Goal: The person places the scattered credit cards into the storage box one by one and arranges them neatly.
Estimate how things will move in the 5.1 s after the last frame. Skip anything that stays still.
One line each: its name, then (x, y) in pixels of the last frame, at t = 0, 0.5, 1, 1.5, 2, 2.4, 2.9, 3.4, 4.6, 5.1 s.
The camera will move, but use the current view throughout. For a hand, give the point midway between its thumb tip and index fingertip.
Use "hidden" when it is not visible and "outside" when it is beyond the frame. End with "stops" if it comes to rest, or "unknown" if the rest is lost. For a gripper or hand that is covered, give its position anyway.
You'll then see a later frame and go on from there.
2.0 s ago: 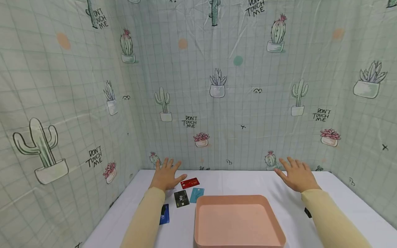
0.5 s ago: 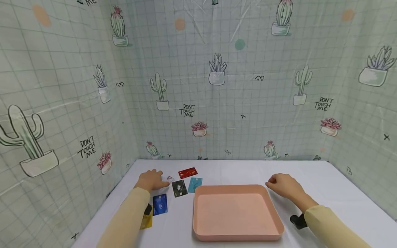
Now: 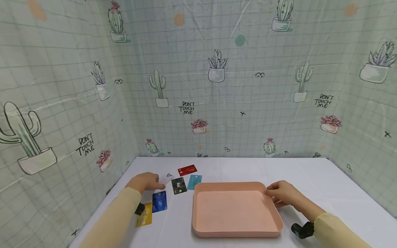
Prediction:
yellow credit card: (145, 215) (145, 215) (145, 215) (145, 215) (145, 215) (145, 215) (146, 215) (145, 213) (152, 207) (154, 205)
left hand: (163, 183) (163, 190) (158, 196) (157, 204) (156, 207) (155, 208) (154, 206) (152, 201) (151, 195) (152, 192)

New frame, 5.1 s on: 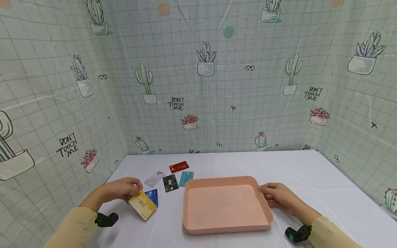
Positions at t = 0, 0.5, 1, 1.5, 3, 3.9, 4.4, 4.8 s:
yellow credit card: (143, 205) (146, 198) (150, 195) (156, 193) (173, 197) (182, 199) (185, 200) (188, 201)
left hand: (142, 191) (146, 186) (149, 183) (153, 183) (168, 187) (176, 189) (178, 191) (181, 192)

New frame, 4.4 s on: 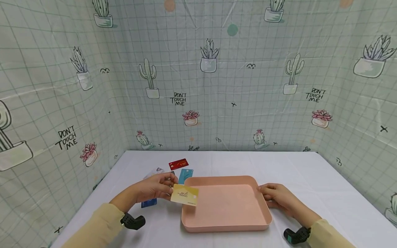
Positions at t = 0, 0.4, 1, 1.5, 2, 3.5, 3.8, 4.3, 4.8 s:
yellow credit card: (185, 195) (187, 195) (191, 199) (193, 200) (195, 201) (199, 200) (201, 200) (203, 201) (205, 201)
left hand: (179, 186) (181, 186) (185, 189) (187, 190) (188, 191) (192, 190) (194, 190) (196, 190) (198, 190)

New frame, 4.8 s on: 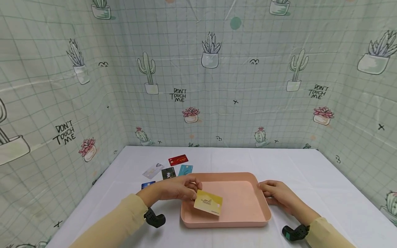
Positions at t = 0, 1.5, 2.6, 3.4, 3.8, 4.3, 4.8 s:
yellow credit card: (208, 203) (223, 207) (226, 207) (230, 208) (231, 208) (233, 208) (235, 209)
left hand: (201, 191) (215, 195) (218, 195) (221, 196) (222, 196) (224, 197) (226, 199)

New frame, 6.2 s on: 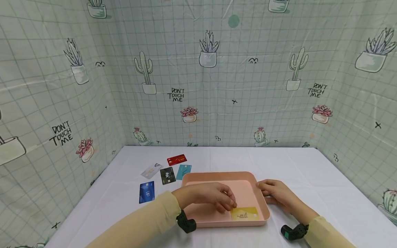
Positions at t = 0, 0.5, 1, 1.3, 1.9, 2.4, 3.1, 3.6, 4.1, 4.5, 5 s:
left hand: (234, 201) (235, 203) (234, 202) (231, 200) (222, 191) (215, 185) (205, 179) (199, 175) (190, 171) (186, 170) (183, 171)

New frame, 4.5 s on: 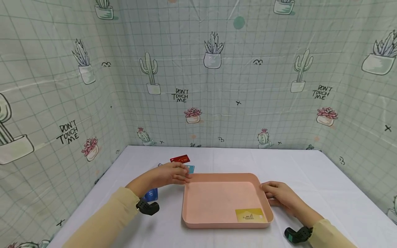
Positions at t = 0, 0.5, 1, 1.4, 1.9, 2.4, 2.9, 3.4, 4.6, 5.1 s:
dark blue credit card: (151, 195) (151, 195) (151, 195) (151, 195) (151, 195) (151, 195) (151, 195) (151, 188) (153, 193) (159, 190)
left hand: (189, 171) (186, 171) (183, 172) (177, 173) (169, 174) (163, 175) (157, 175) (152, 179) (151, 186) (155, 179)

